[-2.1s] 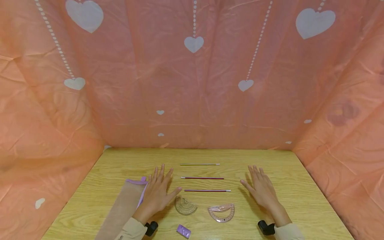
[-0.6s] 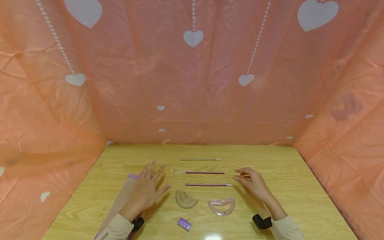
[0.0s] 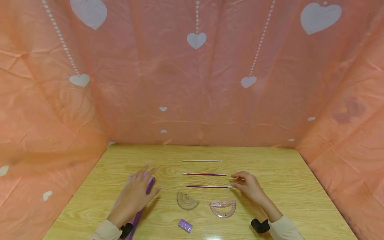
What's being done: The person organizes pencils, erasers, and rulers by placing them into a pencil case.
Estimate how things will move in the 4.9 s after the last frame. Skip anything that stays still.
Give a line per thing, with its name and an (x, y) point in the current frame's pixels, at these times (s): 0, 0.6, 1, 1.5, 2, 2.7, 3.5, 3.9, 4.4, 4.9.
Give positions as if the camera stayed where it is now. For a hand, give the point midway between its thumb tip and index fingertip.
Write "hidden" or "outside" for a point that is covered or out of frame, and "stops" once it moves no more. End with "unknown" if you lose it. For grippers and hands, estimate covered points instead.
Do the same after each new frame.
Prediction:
left hand: (156, 178) (148, 184) (145, 190) (144, 194) (143, 197) stops
right hand: (229, 181) (227, 183) (224, 183) (221, 184) (220, 185) stops

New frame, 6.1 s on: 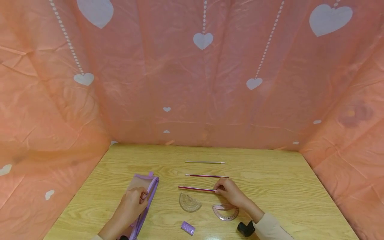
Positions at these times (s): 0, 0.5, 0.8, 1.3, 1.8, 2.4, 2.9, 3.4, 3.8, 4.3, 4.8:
red striped pencil: (202, 190) (198, 189) (195, 190) (190, 191) (186, 191) (181, 189) (178, 188) (174, 187) (170, 187) (166, 188) (163, 187)
right hand: (213, 191) (209, 191) (206, 191) (201, 192) (196, 192) (191, 190) (187, 190) (182, 190) (178, 190) (174, 191) (171, 190)

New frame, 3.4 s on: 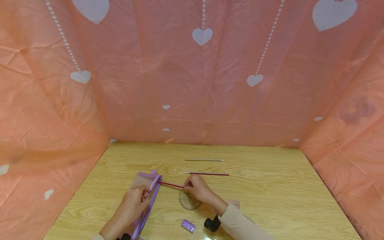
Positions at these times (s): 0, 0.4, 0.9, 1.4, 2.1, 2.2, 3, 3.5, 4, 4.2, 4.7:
red striped pencil: (174, 185) (170, 185) (166, 186) (163, 185) (160, 183) (160, 183) (157, 184) (156, 184) (155, 185) (155, 185) (152, 188)
right hand: (182, 188) (178, 188) (174, 189) (171, 188) (166, 187) (166, 187) (163, 188) (162, 190) (161, 191) (161, 192) (158, 197)

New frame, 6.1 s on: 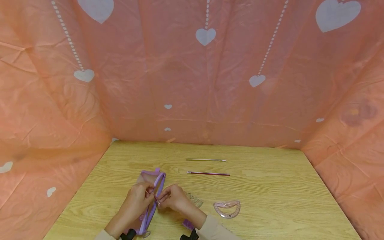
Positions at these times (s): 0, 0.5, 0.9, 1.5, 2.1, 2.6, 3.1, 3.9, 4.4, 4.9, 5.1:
red striped pencil: (152, 191) (152, 193) (151, 196) (150, 200) hidden hidden hidden hidden hidden hidden hidden
right hand: (156, 205) (155, 207) (153, 209) (150, 210) (149, 212) (148, 212) (147, 213) (151, 206) (156, 202) (162, 197) (163, 196)

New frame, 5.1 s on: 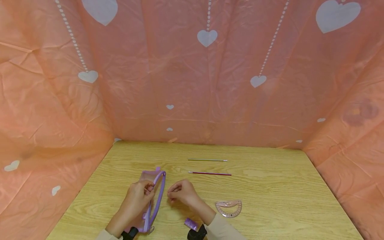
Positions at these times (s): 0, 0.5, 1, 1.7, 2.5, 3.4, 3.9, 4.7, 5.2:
right hand: (165, 195) (172, 191) (177, 188) (184, 184) (194, 179) (211, 176) (219, 174) stops

